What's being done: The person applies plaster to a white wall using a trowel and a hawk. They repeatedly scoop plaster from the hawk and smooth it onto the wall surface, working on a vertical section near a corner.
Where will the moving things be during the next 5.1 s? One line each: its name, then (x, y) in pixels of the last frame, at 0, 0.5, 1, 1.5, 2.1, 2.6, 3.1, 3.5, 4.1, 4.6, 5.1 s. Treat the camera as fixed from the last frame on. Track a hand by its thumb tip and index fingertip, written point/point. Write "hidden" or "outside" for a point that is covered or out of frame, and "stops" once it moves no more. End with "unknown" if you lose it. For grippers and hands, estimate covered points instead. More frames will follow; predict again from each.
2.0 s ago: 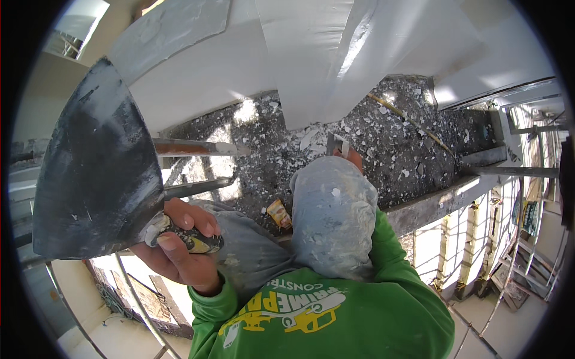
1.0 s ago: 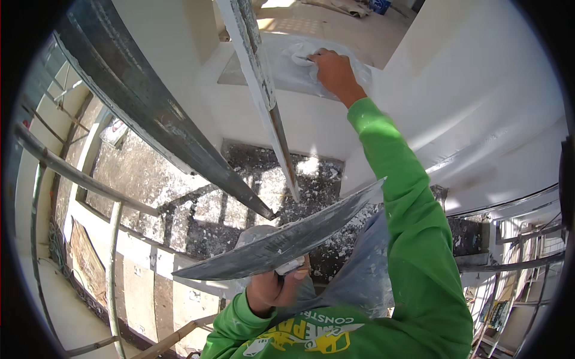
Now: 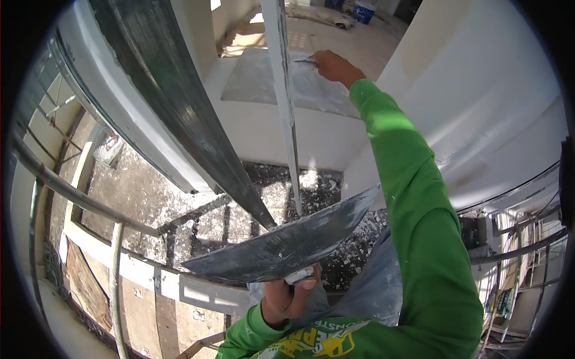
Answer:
wide putty knife with yellow-black handle: (283, 247) (277, 241) (288, 235) (301, 242) (352, 216) (422, 211) (410, 182) (340, 176) (315, 189) (305, 193) (302, 198)
small flat scraper with white grip: (305, 61) (308, 62) (313, 63) (324, 69) (427, 147) (475, 230) (459, 200) (388, 221) (356, 212) (352, 211) (345, 206)
left hand: (309, 278)/(307, 253) (305, 278)/(287, 242) (312, 274)/(300, 241) (320, 275)/(312, 243) (334, 256)/(351, 230) (398, 234)/(412, 216) (391, 223)/(390, 210) (348, 228)/(324, 180) (319, 235)/(302, 200) (312, 238)/(290, 207) (307, 244)/(289, 207)
right hand: (318, 66)/(313, 62) (319, 72)/(316, 66) (328, 74)/(320, 69) (338, 75)/(329, 70) (426, 162)/(423, 133) (467, 246)/(474, 217) (451, 225)/(450, 211) (388, 227)/(386, 223) (349, 215)/(354, 213) (345, 211)/(352, 210) (337, 207)/(346, 206)

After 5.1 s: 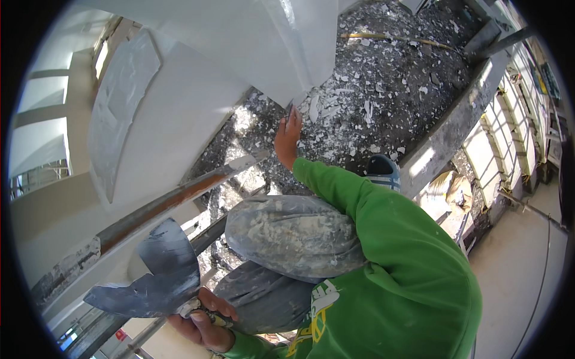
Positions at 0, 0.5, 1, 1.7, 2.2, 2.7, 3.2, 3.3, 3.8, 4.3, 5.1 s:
wide putty knife with yellow-black handle: (157, 278) (147, 261) (156, 262) (245, 188) (285, 199) (141, 273) (138, 294) (137, 291) (140, 293) stops
small flat scraper with white grip: (292, 109) (313, 114) (312, 123) (397, 60) (399, 146) (326, 107) (311, 105) (309, 106) (306, 104) (296, 104) (303, 104)
left hand: (188, 313)/(162, 288) (178, 300)/(153, 271) (186, 307)/(160, 273) (251, 242)/(225, 214) (238, 229)/(239, 197) (183, 265)/(184, 259) (184, 290)/(185, 288) (184, 290)/(185, 288) (182, 293)/(189, 295) (186, 298)/(195, 301) (193, 297)/(198, 297)
right hand: (284, 119)/(293, 107) (314, 119)/(314, 114) (318, 121)/(317, 116) (429, 69)/(421, 36) (435, 196)/(420, 95) (325, 112)/(321, 115) (303, 119)/(309, 108) (298, 120)/(305, 110) (294, 119)/(307, 106) (290, 116)/(302, 102) (297, 116)/(306, 102)

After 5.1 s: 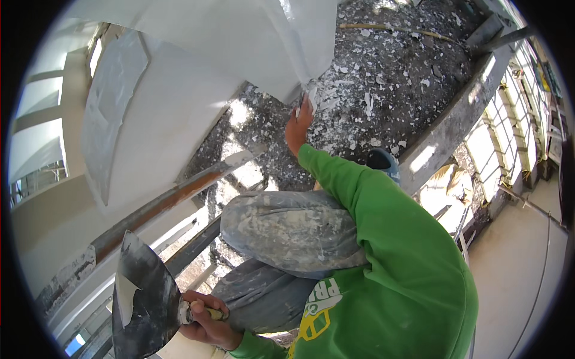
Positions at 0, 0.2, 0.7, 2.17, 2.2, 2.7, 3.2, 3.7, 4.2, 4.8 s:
wide putty knife with yellow-black handle: (142, 301) (142, 300) (144, 302) (144, 300) (143, 300) (189, 257) (234, 180) (260, 174) (138, 249) (140, 289)
small flat scraper with white grip: (303, 97) (288, 111) (309, 98) (304, 93) (304, 92) (340, 99) (377, 66) (325, 66) (349, 80) (311, 102)
left hand: (192, 302)/(197, 301) (191, 301)/(197, 299) (196, 303)/(201, 304) (193, 301)/(197, 294) (194, 300)/(193, 291) (211, 308)/(202, 265) (258, 268)/(254, 223) (256, 222)/(224, 172) (184, 246)/(183, 240) (182, 284)/(168, 272)
right hand: (296, 109)/(305, 95) (284, 122)/(292, 107) (299, 115)/(308, 99) (303, 97)/(302, 105) (301, 96)/(300, 104) (344, 120)/(343, 112) (392, 102)/(377, 49) (389, 82)/(360, 62) (360, 86)/(354, 84) (313, 108)/(317, 106)

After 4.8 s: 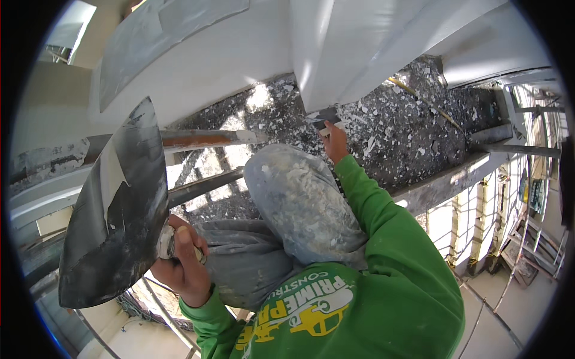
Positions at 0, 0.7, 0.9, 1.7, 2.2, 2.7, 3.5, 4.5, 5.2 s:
wide putty knife with yellow-black handle: (121, 215) (123, 207) (126, 196) (132, 199) (306, 219) (163, 182) (169, 183) (191, 174) (139, 213)
small flat scraper with white grip: (324, 120) (330, 109) (329, 130) (330, 105) (420, 251) (340, 130) (321, 108) (410, 113) (325, 115)
left hand: (178, 228)/(162, 209) (183, 225)/(161, 202) (184, 217)/(168, 195) (192, 222)/(173, 194) (243, 264)/(274, 229) (169, 247)/(174, 208) (171, 257)/(167, 212) (187, 248)/(190, 196) (158, 274)/(143, 237)
right hand: (324, 126)/(327, 126) (331, 113)/(330, 107) (333, 134)/(333, 133) (334, 106)/(331, 100) (349, 234)/(367, 200) (345, 130)/(346, 132) (328, 105)/(325, 100) (413, 134)/(414, 122) (329, 114)/(329, 113)

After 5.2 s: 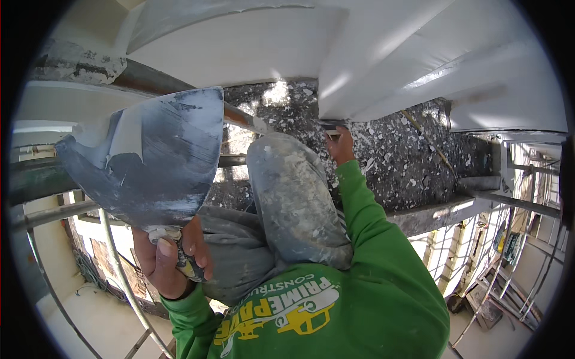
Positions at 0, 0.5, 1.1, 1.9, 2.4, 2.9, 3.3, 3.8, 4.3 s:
wide putty knife with yellow-black handle: (153, 162) (184, 146) (295, 210) (176, 142) (196, 139) (193, 158) (184, 168) (176, 167) (190, 163)
small flat scraper with white grip: (333, 127) (356, 123) (415, 177) (342, 132) (343, 131) (341, 128) (342, 126) (344, 125) (348, 126)
left hand: (157, 237)/(148, 191) (180, 220)/(178, 175) (234, 254)/(277, 208) (198, 234)/(202, 184) (208, 231)/(213, 177) (217, 248)/(209, 191) (209, 256)/(208, 200) (195, 253)/(164, 186) (204, 255)/(197, 195)
right hand: (338, 127)/(338, 126) (364, 131)/(362, 125) (410, 191)/(416, 159) (351, 132)/(351, 132) (341, 136)/(344, 135) (338, 132)/(341, 127) (340, 130)/(342, 125) (343, 130)/(345, 125) (345, 132)/(347, 126)

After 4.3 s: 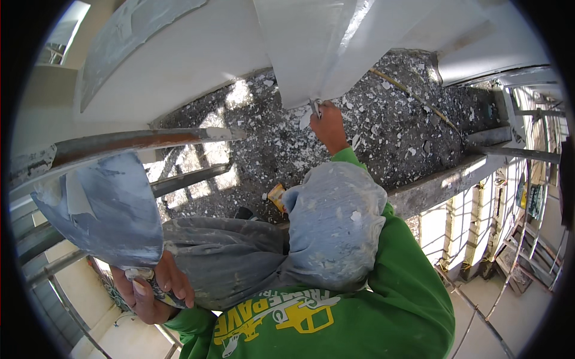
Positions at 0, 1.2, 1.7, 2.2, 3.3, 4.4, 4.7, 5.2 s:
wide putty knife with yellow-black handle: (108, 211) (111, 205) (102, 207) (103, 201) (172, 201) (173, 141) (223, 147) (245, 129)
small flat scraper with white grip: (316, 108) (319, 108) (319, 111) (322, 111) (305, 154) (320, 98) (363, 120) (309, 141)
left hand: (131, 283)/(124, 234) (131, 277)/(129, 234) (129, 274)/(130, 226) (128, 269)/(132, 228) (185, 220)/(178, 177) (181, 177)/(176, 136) (211, 172)/(219, 150) (235, 155)/(252, 131)
right hand: (315, 115)/(316, 108) (319, 112)/(319, 107) (319, 119)/(321, 108) (322, 117)/(323, 106) (303, 142)/(307, 131) (325, 105)/(326, 104) (360, 131)/(365, 113) (317, 139)/(311, 138)

